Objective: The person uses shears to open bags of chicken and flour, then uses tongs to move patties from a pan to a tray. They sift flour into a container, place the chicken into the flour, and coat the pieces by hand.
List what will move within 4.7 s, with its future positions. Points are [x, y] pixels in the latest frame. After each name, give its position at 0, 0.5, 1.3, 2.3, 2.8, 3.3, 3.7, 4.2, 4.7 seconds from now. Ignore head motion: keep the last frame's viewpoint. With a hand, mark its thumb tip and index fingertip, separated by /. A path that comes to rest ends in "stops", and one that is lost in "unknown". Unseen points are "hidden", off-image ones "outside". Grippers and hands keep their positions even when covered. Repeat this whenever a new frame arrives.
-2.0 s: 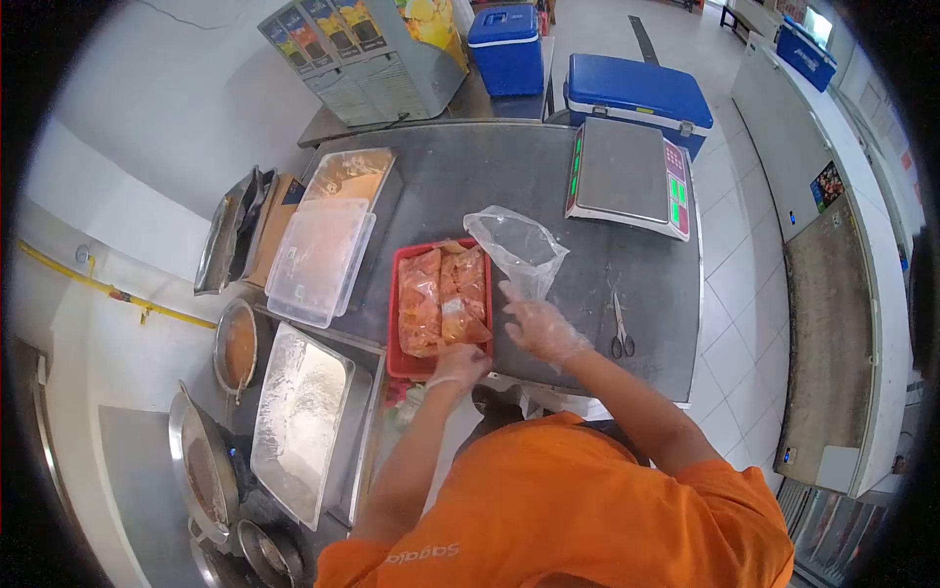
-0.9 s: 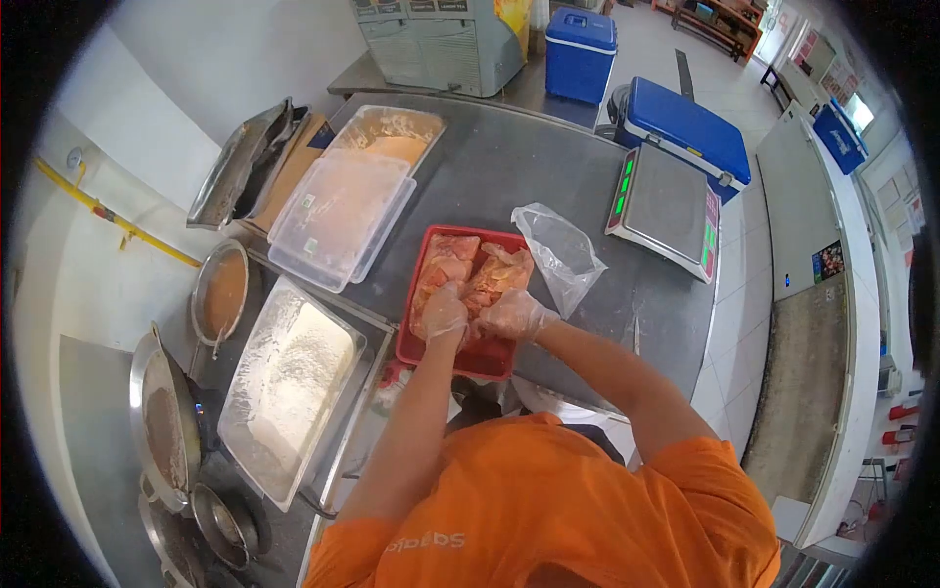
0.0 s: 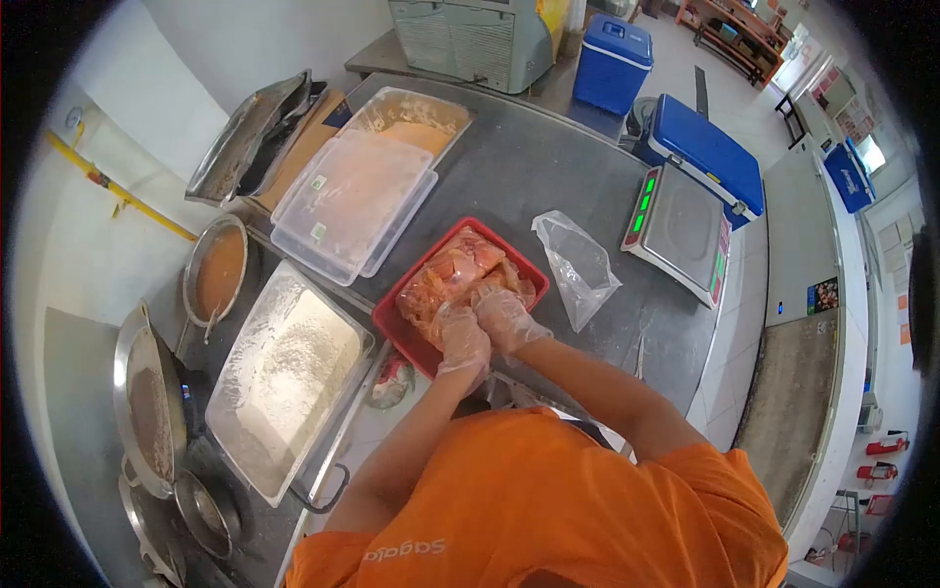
bunch of raw chicken pieces: [492, 294] [487, 300] [472, 322] [483, 321] [482, 312] [500, 308] [537, 307] [469, 296] [267, 390]
clear plastic chicken bag: [504, 287] [505, 292] [485, 312] [492, 297] [470, 277] [452, 260] [492, 270] [474, 277] [454, 286]
left hand: [472, 323]/[466, 309] [472, 334]/[460, 323] [452, 305]/[448, 315] [442, 286]/[468, 294] [449, 282]/[468, 281] [465, 271]/[479, 270] [499, 284]/[520, 284] [401, 277]/[426, 268] [195, 383]/[213, 369]
right hand: [482, 322]/[480, 305] [486, 323]/[483, 303] [479, 321]/[481, 307] [483, 293]/[485, 296] [494, 292]/[483, 278] [522, 272]/[506, 277] [555, 281]/[543, 283] [462, 275]/[466, 254] [206, 376]/[215, 349]

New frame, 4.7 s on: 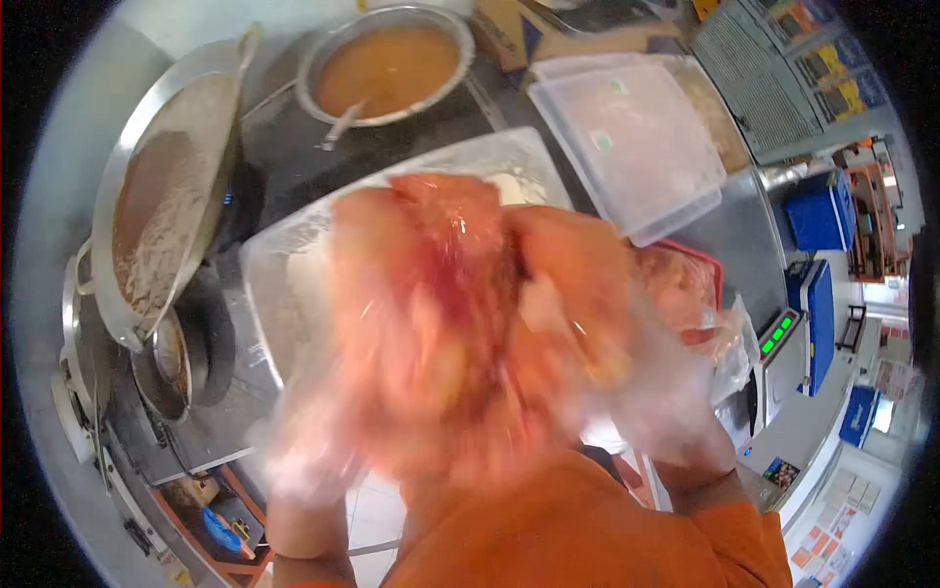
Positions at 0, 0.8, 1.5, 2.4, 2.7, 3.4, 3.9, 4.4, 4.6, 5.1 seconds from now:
bunch of raw chicken pieces: [470, 323] [402, 233] stops
bunch of raw chicken pieces: [673, 287] [673, 287] [697, 289] [689, 320] [679, 324] [686, 333] [652, 299] [670, 312] [667, 309] [650, 309]
clear plastic chicken bag: [712, 331] [712, 331] [684, 322] [650, 303] stops
clear plastic chicken bag: [673, 284] [673, 284] [697, 290] [693, 324] [683, 329] [691, 350] [646, 315] [673, 334] [668, 331] [661, 336]
left hand: [387, 278]/[407, 244] [426, 245]/[428, 229] [695, 298]/[699, 287] [730, 340]/[718, 336] [711, 324]/[702, 326] [731, 345]/[696, 349] [655, 297]/[639, 287] [717, 321]/[684, 321] [702, 301]/[672, 314] [694, 288]/[677, 301]
right hand: [533, 335]/[509, 241] [479, 253]/[464, 234] [698, 366]/[697, 347] [673, 376]/[672, 362] [726, 325]/[719, 332] [689, 374]/[695, 361] [676, 346]/[673, 340] [690, 350]/[688, 336] [705, 356]/[703, 339] [724, 327]/[703, 315]

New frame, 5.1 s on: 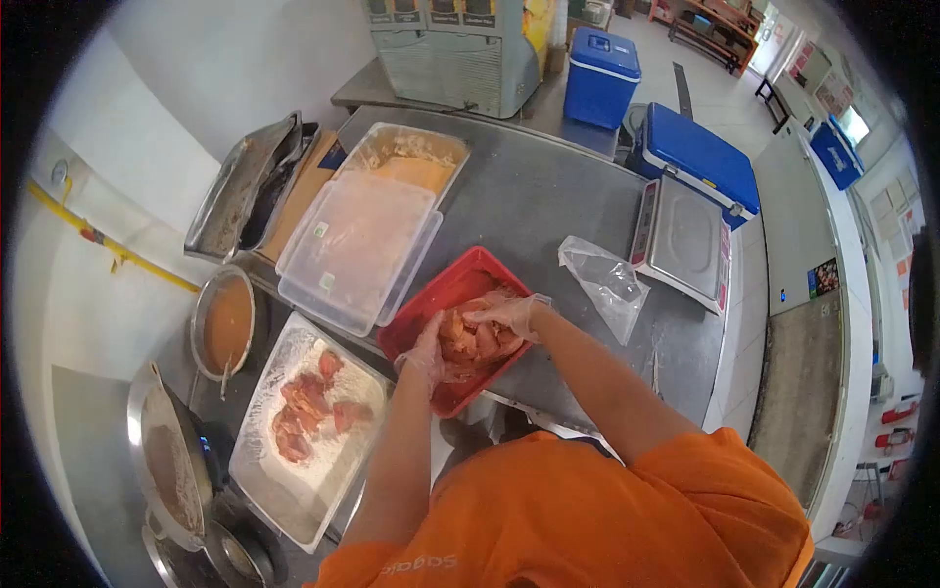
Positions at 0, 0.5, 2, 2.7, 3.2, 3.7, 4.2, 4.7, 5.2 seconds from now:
bunch of raw chicken pieces: [473, 335] [482, 332] [320, 415] [308, 407] stops
clear plastic chicken bag: [467, 357] [463, 354] [445, 322] stops
left hand: [442, 310]/[462, 321] [445, 313]/[465, 307] [248, 419]/[265, 404] [256, 408]/[268, 398] [272, 486]/[271, 485] [282, 507]/[273, 504] [290, 500]/[288, 497] [291, 499]/[293, 500] [260, 460]/[277, 447]
right hand: [470, 320]/[469, 319] [489, 289]/[475, 305] [258, 412]/[265, 388] [452, 318]/[450, 303] [297, 403]/[284, 350] [226, 405]/[216, 377] [225, 420]/[231, 399] [228, 433]/[214, 426] [292, 370]/[314, 350]

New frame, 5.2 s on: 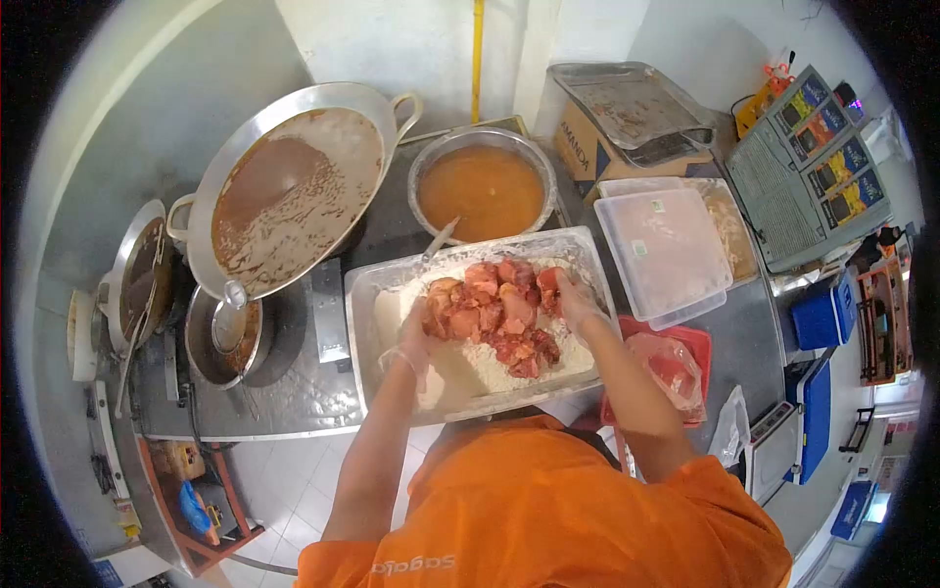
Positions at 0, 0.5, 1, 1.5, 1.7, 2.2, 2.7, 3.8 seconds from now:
bunch of raw chicken pieces: [492, 313] [495, 315] [484, 330] [475, 340] [480, 331] [483, 341] [490, 359] [503, 360]
bunch of raw chicken pieces: [496, 306] [498, 310] [485, 322] [481, 334] [484, 325] [487, 341] [494, 359] [510, 361]
left hand: [420, 300]/[438, 302] [445, 292]/[468, 290] [415, 287]/[449, 291] [412, 303]/[424, 309] [436, 275]/[455, 286] [436, 300]/[445, 289] [439, 314]/[436, 309] [446, 304]/[450, 313]
right hand: [558, 275]/[573, 276] [514, 277]/[519, 273] [526, 251]/[519, 267] [523, 271]/[532, 266] [503, 267]/[497, 279] [513, 275]/[520, 277] [519, 307]/[536, 290] [531, 295]/[548, 299]

